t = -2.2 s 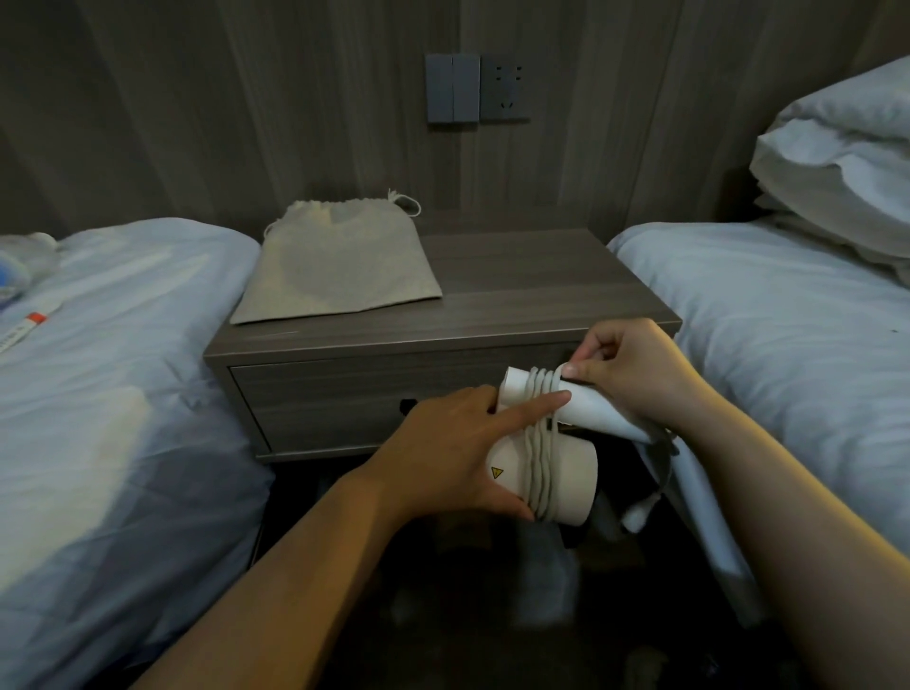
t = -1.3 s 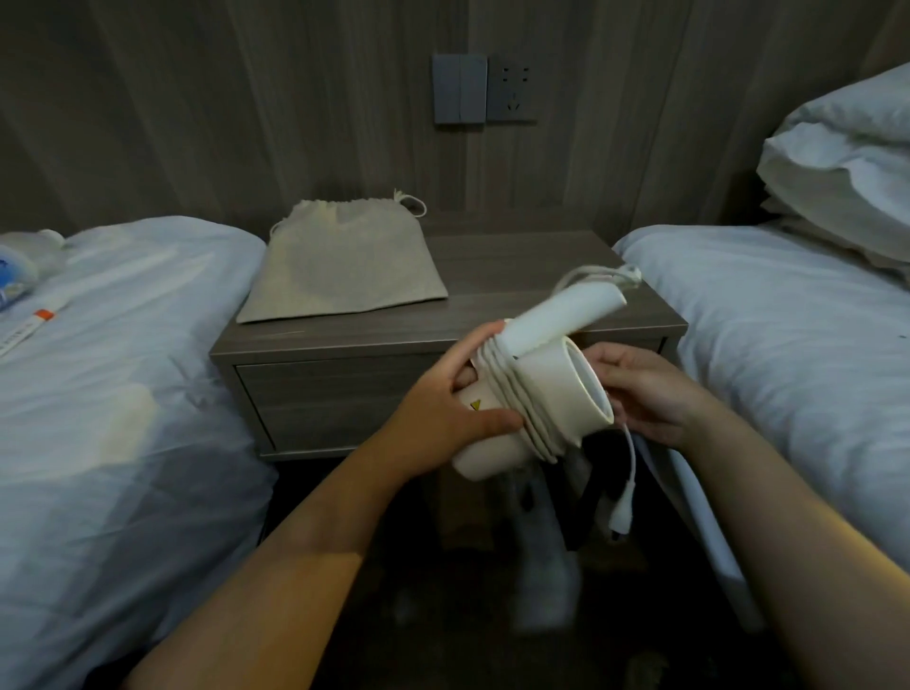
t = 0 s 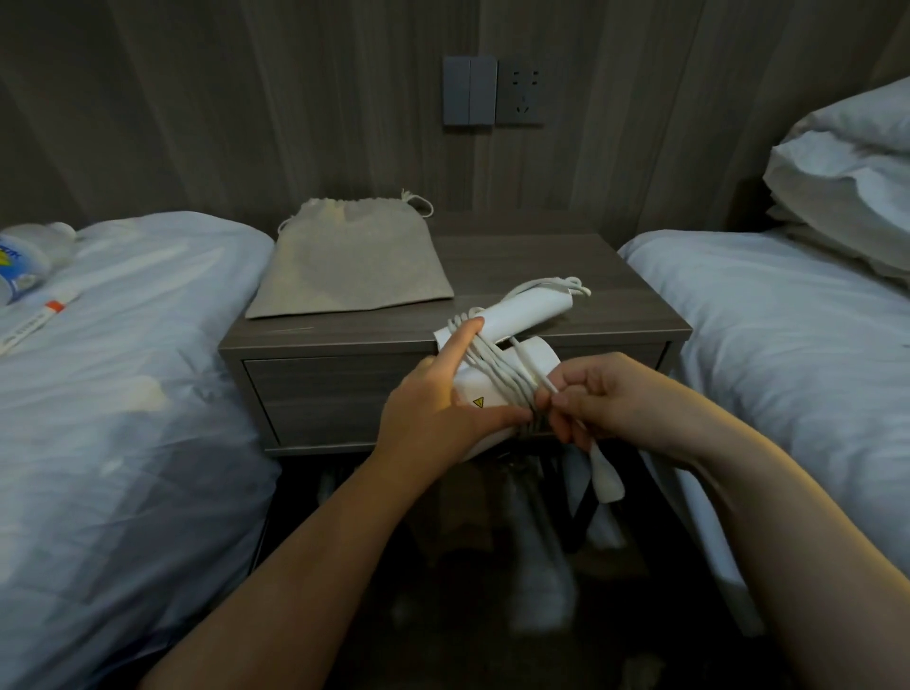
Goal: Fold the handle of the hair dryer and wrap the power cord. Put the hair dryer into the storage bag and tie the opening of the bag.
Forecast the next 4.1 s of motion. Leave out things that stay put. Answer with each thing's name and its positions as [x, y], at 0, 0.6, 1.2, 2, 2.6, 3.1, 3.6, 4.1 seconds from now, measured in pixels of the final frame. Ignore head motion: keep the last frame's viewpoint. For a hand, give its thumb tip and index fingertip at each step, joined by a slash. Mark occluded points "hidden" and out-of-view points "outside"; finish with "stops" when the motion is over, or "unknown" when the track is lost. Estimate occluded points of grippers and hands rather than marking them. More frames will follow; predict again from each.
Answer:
white hair dryer with cord: [498, 373] [502, 362] [515, 358] [521, 314] [562, 281] [604, 256] [622, 248] [610, 261]
beige drawstring storage bag: [353, 259] [353, 259] [353, 259] [353, 259] [375, 252] [420, 276] [428, 264] [423, 261]
left hand: [531, 410]/[482, 309] [509, 361]/[469, 315] [504, 342]/[492, 324] [510, 289]/[474, 267] [460, 299]/[449, 281] [398, 274]/[377, 282] [428, 312]/[446, 318] [486, 306]/[473, 313]
right hand: [550, 399]/[538, 417] [557, 372]/[572, 411] [559, 374]/[563, 315] [528, 302]/[539, 272] [582, 258]/[584, 256] [640, 236]/[637, 230] [665, 224]/[655, 220] [665, 226]/[628, 232]

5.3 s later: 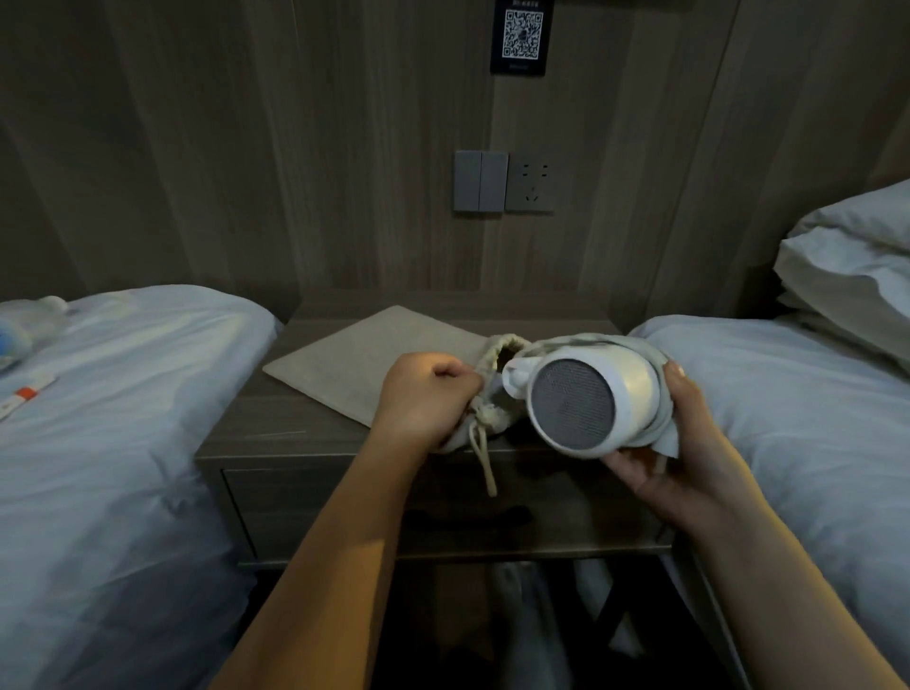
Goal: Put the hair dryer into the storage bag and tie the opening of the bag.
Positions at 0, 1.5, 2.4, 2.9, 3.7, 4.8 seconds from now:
white hair dryer with cord: [597, 394] [624, 381] [666, 381] [683, 321] [626, 389] [566, 372]
beige drawstring storage bag: [391, 370] [392, 406] [362, 359] [507, 314] [452, 331] [392, 345]
left hand: [478, 374]/[484, 386] [543, 387]/[537, 388] [489, 351]/[467, 361] [544, 386]/[556, 359] [540, 350]/[532, 390] [525, 319]/[523, 337]
right hand: [654, 356]/[615, 361] [640, 370]/[647, 367] [702, 366]/[696, 358] [714, 303]/[708, 301] [672, 393]/[655, 373] [571, 388]/[609, 357]

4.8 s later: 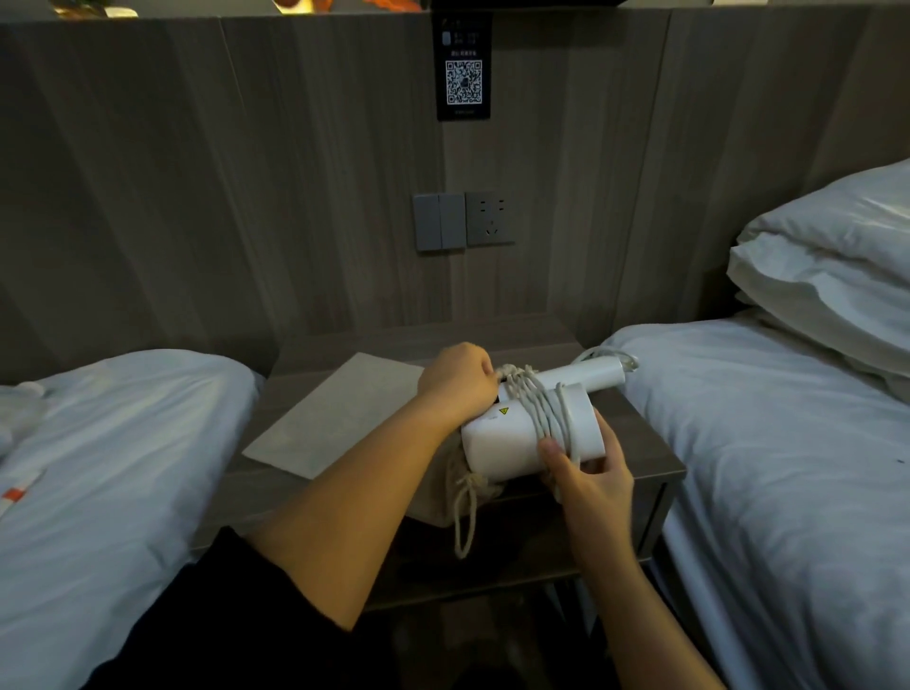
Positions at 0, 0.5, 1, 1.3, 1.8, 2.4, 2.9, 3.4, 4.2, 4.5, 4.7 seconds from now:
white hair dryer with cord: [533, 424] [532, 424] [527, 423] [532, 413] [536, 416] [528, 419] [537, 412] [534, 421] [525, 415] stops
beige drawstring storage bag: [367, 423] [363, 414] [371, 424] [371, 432] [358, 446] [402, 467] [386, 423] [394, 411] [385, 414] stops
left hand: [492, 370]/[493, 387] [504, 374]/[502, 382] [452, 440]/[451, 455] [485, 423]/[496, 434] [506, 364]/[467, 373] [495, 392]/[471, 409] [516, 347]/[516, 357] [498, 407]/[502, 377] [485, 456]/[482, 463] stops
right hand: [538, 442]/[572, 403] [530, 432]/[569, 401] [528, 428]/[570, 400] [516, 433]/[562, 397] [524, 428]/[566, 404] [525, 405]/[557, 396] [520, 430]/[551, 375] [517, 408]/[557, 390] [510, 400]/[541, 395] [508, 387]/[559, 397] [508, 386]/[565, 387]

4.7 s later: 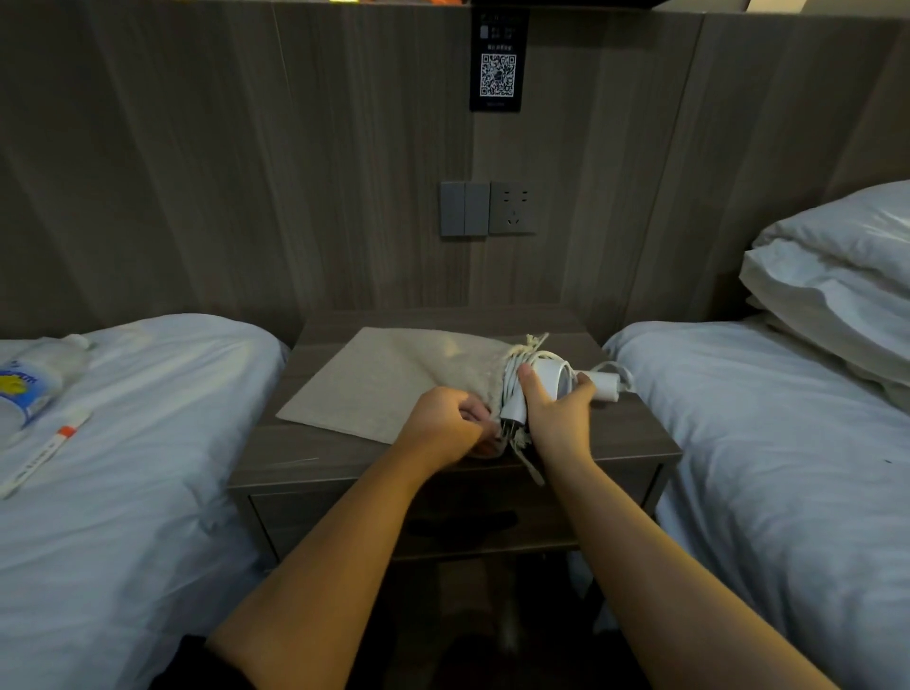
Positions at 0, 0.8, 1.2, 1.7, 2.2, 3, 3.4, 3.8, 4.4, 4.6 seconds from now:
white hair dryer with cord: [532, 387] [522, 385] [518, 378] [510, 387] [518, 394] [523, 391] [532, 384] [516, 396] stops
beige drawstring storage bag: [401, 381] [392, 381] [389, 379] [391, 377] [388, 379] [385, 382] [387, 381] [453, 341] [539, 347] [542, 347]
left hand: [498, 423]/[497, 427] [477, 412]/[482, 423] [478, 409]/[479, 418] [483, 416]/[485, 425] [468, 422]/[471, 426] [472, 402]/[476, 412] [561, 402]/[498, 338] [506, 403]/[492, 346] [527, 501]/[542, 380] [497, 502]/[537, 388]
right hand: [521, 363]/[573, 370] [502, 396]/[561, 363] [496, 397]/[550, 385] [502, 425]/[506, 388] [521, 375]/[519, 365] [514, 330]/[509, 318] [509, 333]/[491, 337] [561, 375]/[534, 373] [561, 390]/[561, 386] [566, 381]/[560, 377]

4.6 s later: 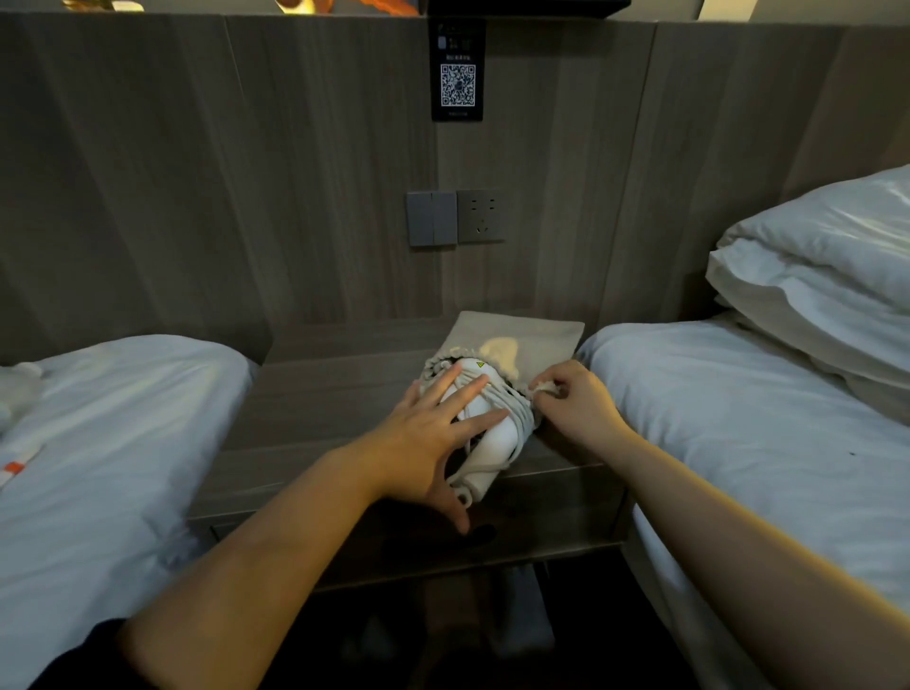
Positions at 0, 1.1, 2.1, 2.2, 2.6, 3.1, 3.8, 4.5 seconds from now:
white hair dryer with cord: [486, 413] [493, 409] [501, 418] [505, 418] [471, 399] stops
beige drawstring storage bag: [512, 356] [504, 347] [529, 364] [530, 363] [525, 353] [521, 353] [517, 352] [504, 351]
left hand: [469, 518]/[506, 400] [488, 497]/[500, 381] [506, 481]/[496, 349] [513, 478]/[498, 346] [423, 362]/[413, 337] [422, 384]/[431, 389] [441, 377]/[437, 373] [438, 367]/[437, 377]
right hand: [537, 390]/[531, 386] [504, 357]/[512, 375] [534, 416]/[534, 418] [534, 424]/[535, 425] [457, 396]/[486, 338] [462, 396]/[477, 350] [448, 388]/[448, 362] [470, 360]/[468, 346]

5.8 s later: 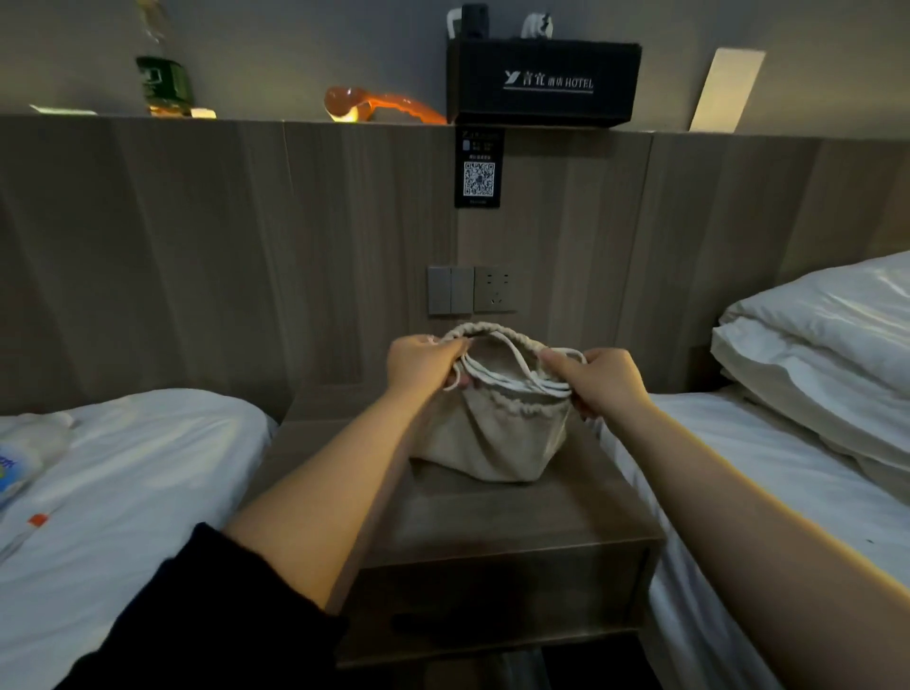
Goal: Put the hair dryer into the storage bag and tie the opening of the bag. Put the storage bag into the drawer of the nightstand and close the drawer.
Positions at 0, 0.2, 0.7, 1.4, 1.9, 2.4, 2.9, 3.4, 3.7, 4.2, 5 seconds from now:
white hair dryer with cord: [505, 377] [495, 355] [524, 365] [524, 346] hidden hidden hidden hidden hidden hidden hidden
beige drawstring storage bag: [493, 423] [490, 411] [495, 410] [490, 403] [501, 364] [484, 379] [519, 398] [514, 412] [519, 414] [521, 406] [513, 476]
left hand: [470, 342]/[457, 361] [451, 325]/[438, 337] [480, 309]/[464, 341] [448, 298]/[441, 326] [444, 250]/[431, 278] [406, 261]/[425, 263] [356, 275]/[377, 273] [491, 333]/[478, 322] [493, 333]/[470, 320] [425, 296]/[426, 321] [488, 413]/[484, 430]
right hand: [538, 348]/[564, 384] [539, 344]/[549, 335] [539, 371]/[551, 368] [572, 337]/[569, 343] [571, 236]/[577, 256] [581, 270]/[579, 280] [630, 238]/[617, 233] [590, 244]/[568, 233] [517, 300]/[552, 316] [583, 271]/[587, 306] [541, 513]/[503, 391]

